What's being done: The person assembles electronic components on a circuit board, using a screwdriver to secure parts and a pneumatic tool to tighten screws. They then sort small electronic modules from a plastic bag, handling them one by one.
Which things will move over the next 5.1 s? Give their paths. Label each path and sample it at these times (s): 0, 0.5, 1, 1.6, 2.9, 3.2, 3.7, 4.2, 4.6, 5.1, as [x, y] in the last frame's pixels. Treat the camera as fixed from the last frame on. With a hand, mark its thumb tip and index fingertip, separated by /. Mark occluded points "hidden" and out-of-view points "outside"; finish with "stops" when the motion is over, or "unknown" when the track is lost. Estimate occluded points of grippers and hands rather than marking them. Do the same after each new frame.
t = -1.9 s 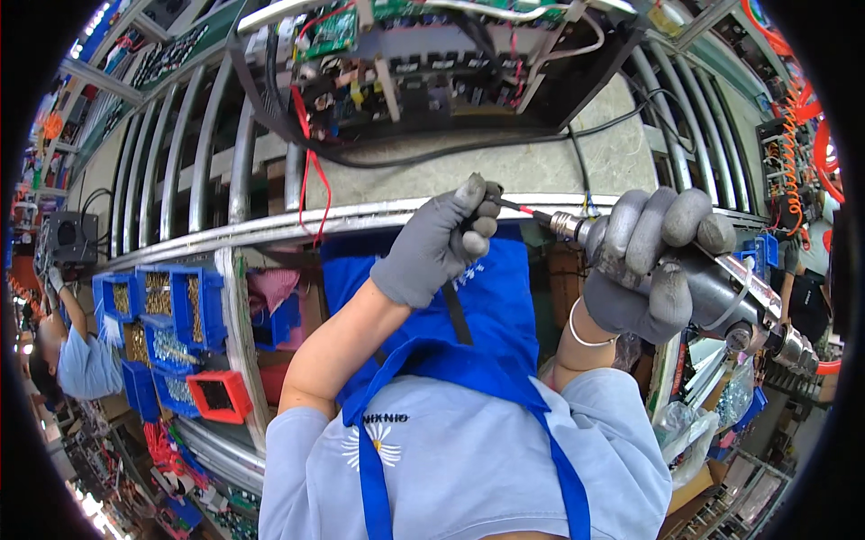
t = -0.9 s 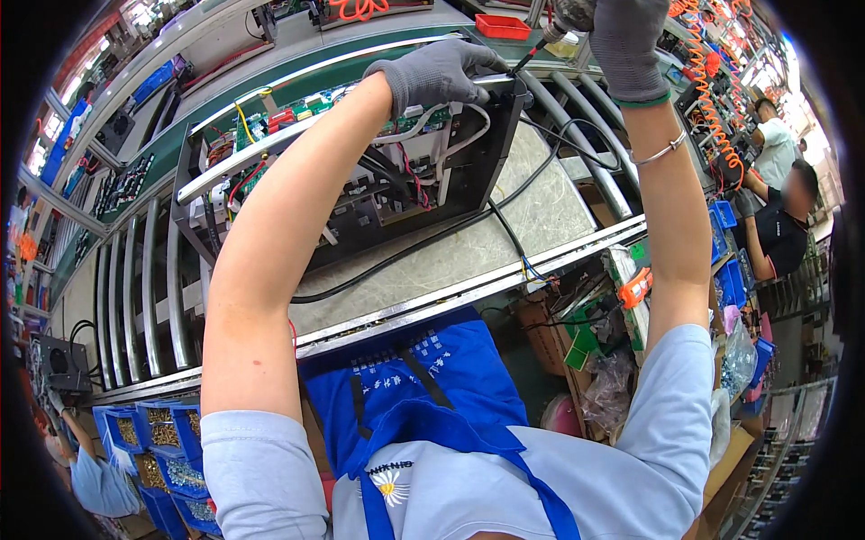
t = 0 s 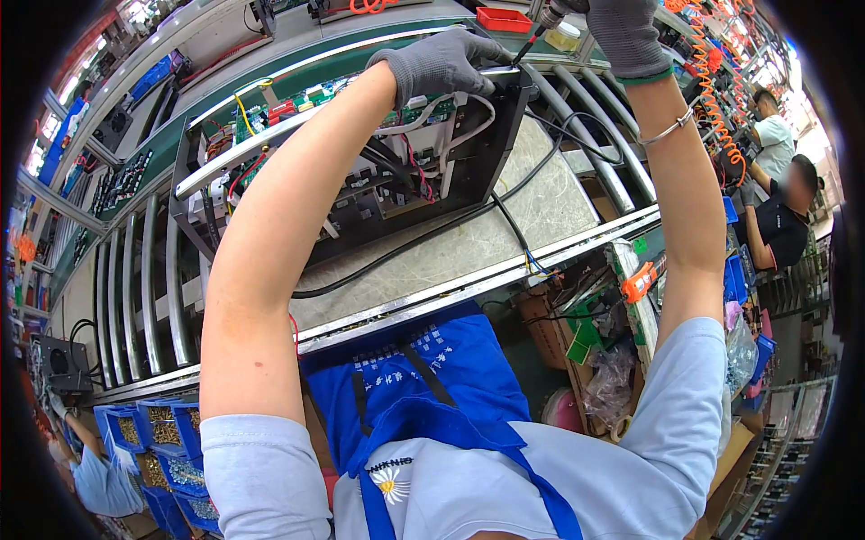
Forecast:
pneumatic screwdriver: [557, 11] [545, 8] [534, 24] [519, 38] [535, 355] [538, 345] [575, 351] [613, 341] [648, 329] [626, 353]
left hand: [488, 92]/[504, 60] [492, 91]/[510, 56] [492, 92]/[510, 55] [487, 93]/[511, 64] [363, 330]/[388, 327] [362, 328]/[384, 331] [369, 314]/[394, 319] [399, 271]/[419, 291] [437, 215]/[424, 220] [251, 50]/[259, 47]
right hand: outside outside outside outside [483, 357]/[501, 281] [480, 350]/[491, 279] [530, 356]/[556, 291] [608, 341]/[645, 271] [684, 347]/[690, 318] [651, 369]/[664, 327]

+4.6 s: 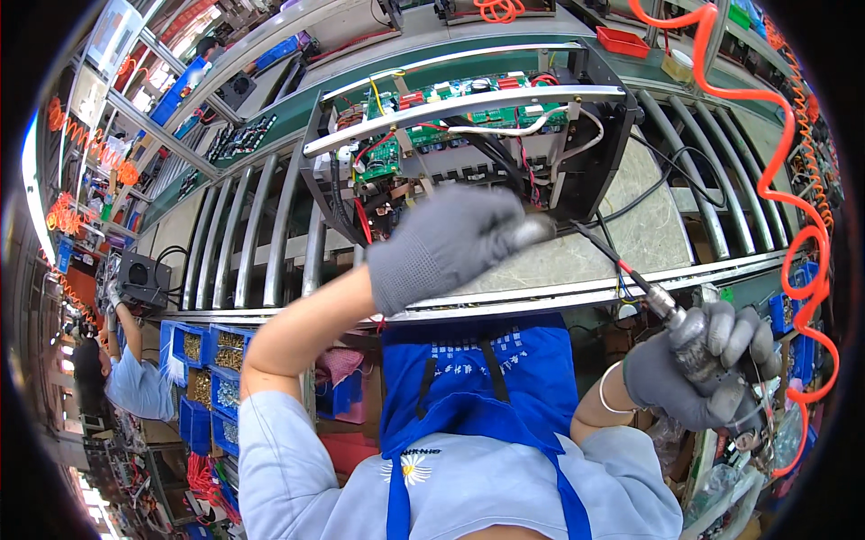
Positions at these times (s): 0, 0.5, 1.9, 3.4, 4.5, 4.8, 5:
pneumatic screwdriver: [705, 362] [678, 375] [344, 39] [277, 98] [284, 119] [295, 121] [279, 99]
left hand: [539, 208]/[528, 214] [389, 41]/[396, 39] [329, 146]/[338, 154] [337, 143]/[337, 124] [343, 116]/[339, 132] [346, 115]/[340, 123] [315, 144]/[284, 117]
right hand: [734, 387]/[747, 361] [696, 396]/[719, 360] [283, 58]/[280, 53] [214, 45]/[223, 46] [202, 57]/[212, 57] [207, 50]/[215, 51] [223, 52]/[226, 38]

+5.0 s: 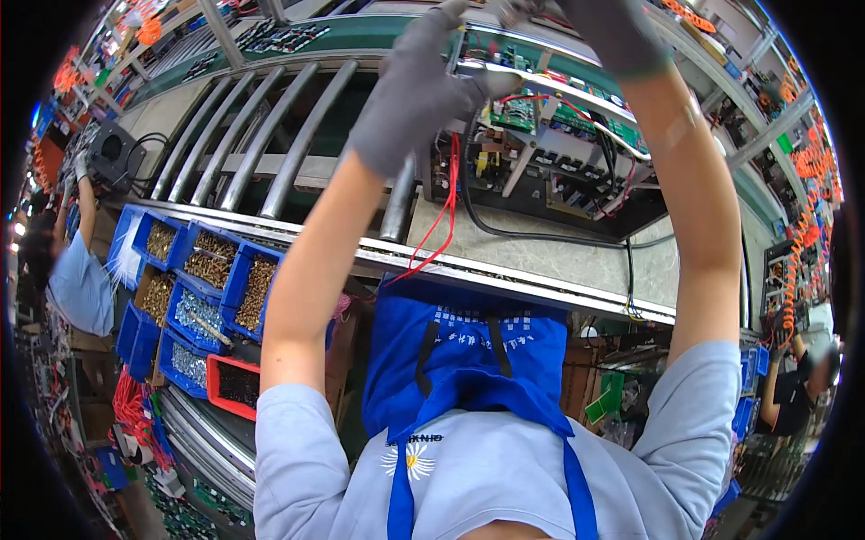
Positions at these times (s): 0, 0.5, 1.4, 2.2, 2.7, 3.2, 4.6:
pneumatic screwdriver: [541, 11] [527, 325] [666, 326] [690, 298] [711, 297] [712, 296] [697, 291]
left hand: [523, 70]/[489, 22] [505, 303]/[515, 288] [189, 288]/[187, 288] [150, 302]/[153, 291] [177, 230]/[190, 206] [646, 97]/[651, 80] [666, 145]/[670, 145]
right hand: outside [533, 308]/[506, 309] [691, 340]/[649, 287] [709, 285]/[679, 255] [740, 285]/[693, 246] [739, 278]/[695, 242] [721, 262]/[693, 239]

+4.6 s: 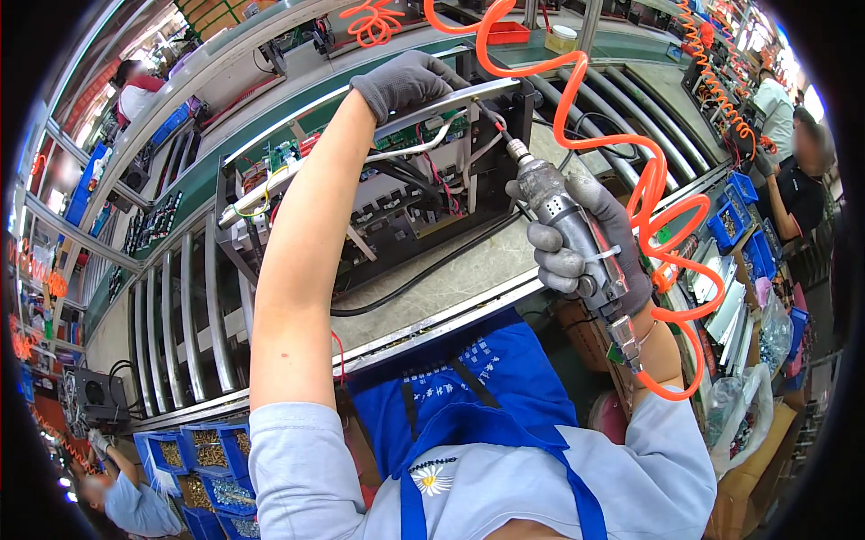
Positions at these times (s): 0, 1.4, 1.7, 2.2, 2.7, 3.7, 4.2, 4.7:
pneumatic screwdriver: [570, 232] [377, 339] [373, 331] [343, 343] [326, 348] [638, 255] [628, 251] [628, 247]
red wire pair: [338, 351] [338, 351] [338, 351] [338, 351] [338, 351] [338, 351] [305, 318] [354, 292]
left hand: [452, 99]/[460, 92] [307, 150]/[319, 140] [308, 159]/[321, 144] [307, 161]/[318, 147] [298, 166]/[313, 152] [185, 148]/[193, 135] [320, 327]/[317, 316] [393, 274]/[417, 254]
right hand: [579, 174]/[522, 185] [413, 273]/[382, 279] [413, 266]/[380, 277] [410, 259]/[329, 278] [384, 271]/[320, 283] [638, 245]/[634, 249] [640, 242]/[628, 240] [514, 282]/[478, 299]

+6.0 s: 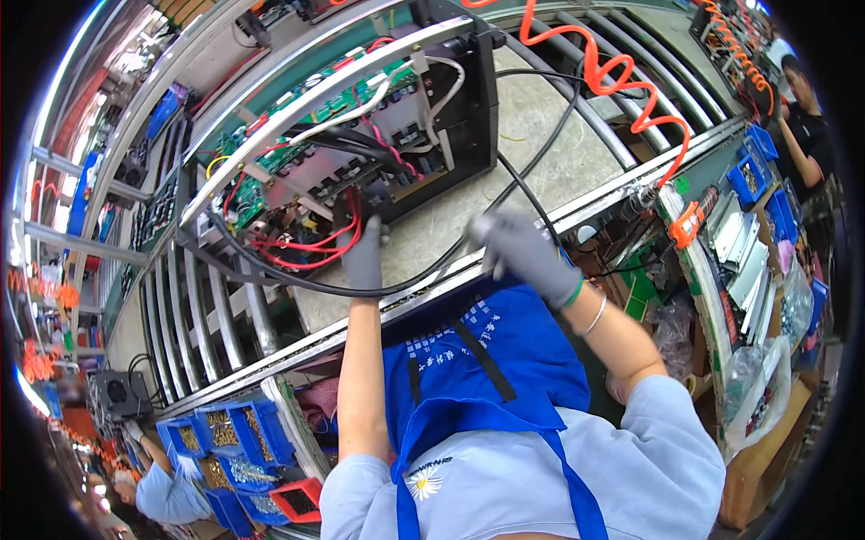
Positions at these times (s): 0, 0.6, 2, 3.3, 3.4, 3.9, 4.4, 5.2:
open black electronics chassis: [338, 155] [338, 155] [338, 155] [339, 162] [340, 161] [335, 182] [335, 182] [268, 195]
gray pallet board: [426, 223] [446, 221] [456, 249] [435, 229] [436, 229] [417, 204] [415, 188] [356, 212]
left hand: [372, 217]/[362, 208] [367, 303]/[326, 305] [364, 312]/[336, 311] [357, 294]/[315, 294] [307, 289]/[263, 295] [264, 274]/[234, 271] [265, 273]/[236, 275] [393, 266]/[347, 255]
right hand: [477, 222]/[471, 234] [566, 68]/[599, 80] [553, 59]/[567, 65] [518, 105]/[523, 77] [542, 126]/[546, 96] [501, 140]/[511, 108] [483, 149]/[494, 112] [409, 185]/[425, 156]

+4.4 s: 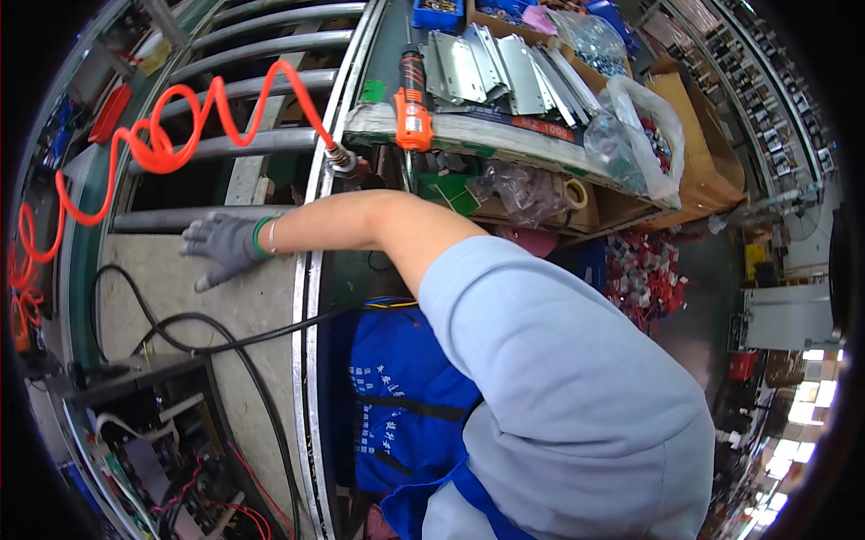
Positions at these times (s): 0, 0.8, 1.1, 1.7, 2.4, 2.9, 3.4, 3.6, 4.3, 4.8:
open black electronics chassis: [169, 459] [165, 501] [146, 473] [64, 240] stops
gray pallet board: [216, 364] [217, 422] [196, 420] [162, 377] stops
white plastic bag of electronic modules: [646, 138] [646, 138] [646, 138] [646, 138] [663, 143] [648, 143] [638, 169] [637, 169] [666, 85] [576, 87]
left hand: [234, 531]/outside [259, 464]/[234, 489] [274, 394]/[256, 387] [506, 205]/[498, 181] [533, 237]/[529, 222] [624, 171]/[601, 159] [604, 182]/[597, 167] [599, 171]/[592, 158] [646, 38]/[638, 47] [524, 69]/[503, 65]
right hand: [203, 294]/[183, 250] [206, 377]/[191, 338] [206, 337]/[198, 301] [645, 222]/[660, 204] [645, 195]/[665, 178] [616, 202]/[621, 187] [656, 179]/[677, 187] [666, 178]/[666, 182] [691, 133]/[681, 131] [628, 114]/[627, 116]

